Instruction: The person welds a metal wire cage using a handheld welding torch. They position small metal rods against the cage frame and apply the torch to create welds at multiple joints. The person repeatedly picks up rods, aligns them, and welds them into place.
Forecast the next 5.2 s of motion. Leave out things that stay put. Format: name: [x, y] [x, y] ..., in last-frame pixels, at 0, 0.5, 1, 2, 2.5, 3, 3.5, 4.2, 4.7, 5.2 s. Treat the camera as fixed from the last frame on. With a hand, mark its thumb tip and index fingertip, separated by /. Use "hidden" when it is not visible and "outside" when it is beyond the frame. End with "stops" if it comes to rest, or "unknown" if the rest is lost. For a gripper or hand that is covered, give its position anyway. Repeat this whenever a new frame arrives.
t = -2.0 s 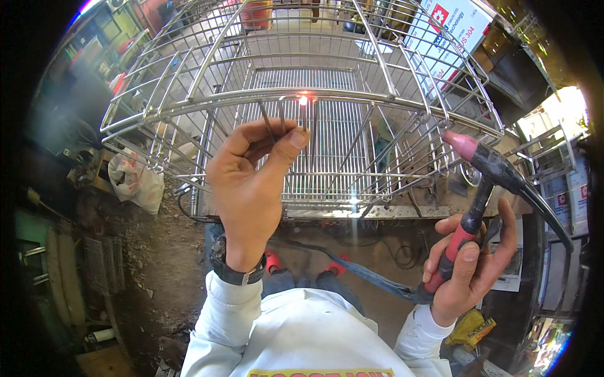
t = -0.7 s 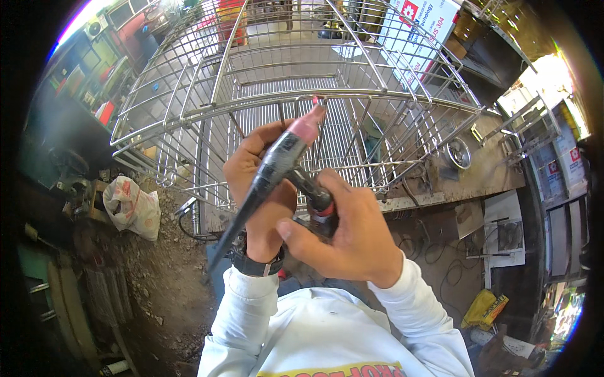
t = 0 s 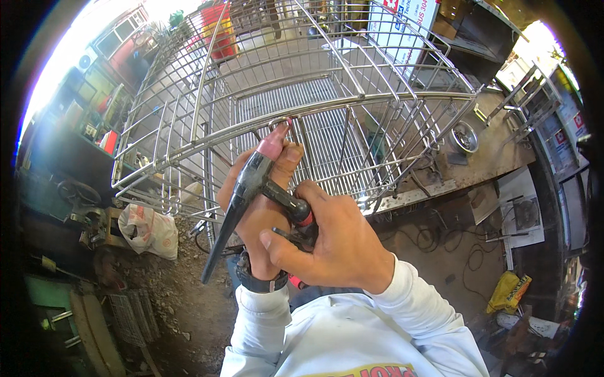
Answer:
welding torch with pink nozzle: [283, 198] [284, 199] [290, 199] [299, 203] [279, 200] [280, 203] [281, 205] [338, 201] [403, 221] [444, 241]
long black torch back cap with electrode: [223, 240] [224, 241] [228, 245] [233, 253] [224, 243] [223, 248] [223, 252] [271, 252] [377, 233] [440, 230]
left hand: [294, 169]/[278, 141] [294, 161]/[271, 141] [293, 167]/[279, 150] [317, 152]/[295, 142] [296, 160]/[277, 149] [298, 177]/[280, 156] [289, 172]/[271, 151] [299, 131]/[287, 120] [302, 160]/[288, 147] [289, 165]/[287, 155]
right hand: [270, 247]/[298, 215] [270, 245]/[299, 215] [274, 247]/[299, 215] [288, 258]/[315, 219] [269, 247]/[296, 215] [268, 247]/[290, 213] [269, 256]/[290, 214] [311, 248]/[327, 212] [374, 241]/[380, 225] [423, 237]/[427, 234]

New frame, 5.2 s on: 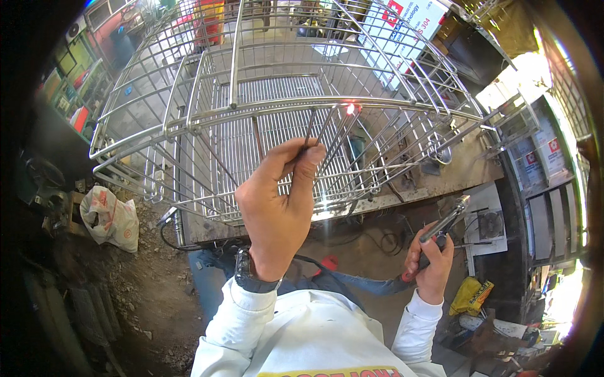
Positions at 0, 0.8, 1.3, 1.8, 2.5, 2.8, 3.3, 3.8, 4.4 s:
welding torch with pink nozzle: [438, 241] [407, 224] [408, 220] [417, 227] [420, 235] [415, 233] [411, 232] [404, 232] [406, 238]
long black torch back cap with electrode: [434, 231] [382, 238] [377, 236] [373, 251] [384, 256] [381, 254] [373, 254] [366, 255] [368, 260]
left hand: [311, 154]/[308, 143] [310, 147]/[299, 136] [310, 145]/[298, 137] [309, 163]/[301, 157] [323, 164]/[308, 146] [318, 163]/[307, 144] [320, 163]/[312, 149] [302, 159]/[315, 149] [301, 158]/[305, 142]
right hand: [419, 237]/[421, 235] [382, 241]/[388, 231] [390, 240]/[390, 233] [395, 248]/[395, 239] [405, 249]/[397, 237] [400, 248]/[394, 239] [394, 248]/[388, 238] [387, 249]/[382, 240] [390, 254]/[388, 243]

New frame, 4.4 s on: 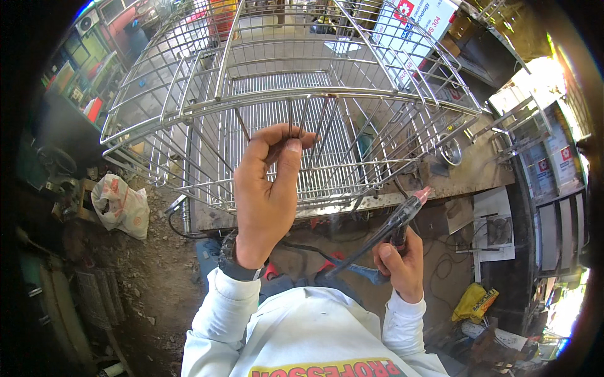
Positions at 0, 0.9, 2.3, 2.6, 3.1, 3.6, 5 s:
welding torch with pink nozzle: [399, 233] [411, 228] [366, 248] [369, 255] [370, 253] [403, 242] [368, 226]
long black torch back cap with electrode: [359, 253] [366, 251] [349, 261] [355, 291] [382, 276] [449, 235] [408, 209]
left hand: [291, 147]/[296, 132] [295, 144]/[301, 137] [341, 253]/[353, 268] [363, 268]/[370, 272] [366, 272]/[364, 267] [397, 273]/[393, 249] [376, 236]/[380, 230]
right hand: [380, 247]/[381, 238] [386, 245]/[387, 226] [349, 261]/[354, 252] [352, 271]/[356, 256] [385, 273]/[375, 286] [396, 273]/[377, 267] [373, 281]/[354, 287]

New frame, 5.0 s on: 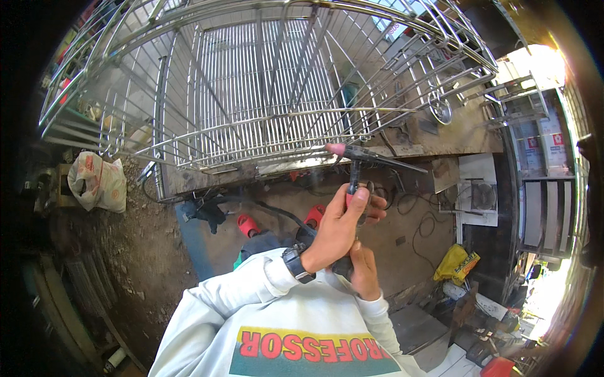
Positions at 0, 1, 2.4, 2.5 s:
welding torch with pink nozzle: [354, 181] [360, 198] [357, 207] [358, 206]
long black torch back cap with electrode: [401, 165] [408, 197] [451, 214] [451, 212]
left hand: [364, 193]/[368, 186] [363, 208]/[376, 211] [355, 207]/[372, 218] [355, 206]/[372, 217]
right hand: [360, 243]/[339, 249] [413, 202]/[412, 203] [473, 218]/[472, 210] [474, 218]/[472, 210]

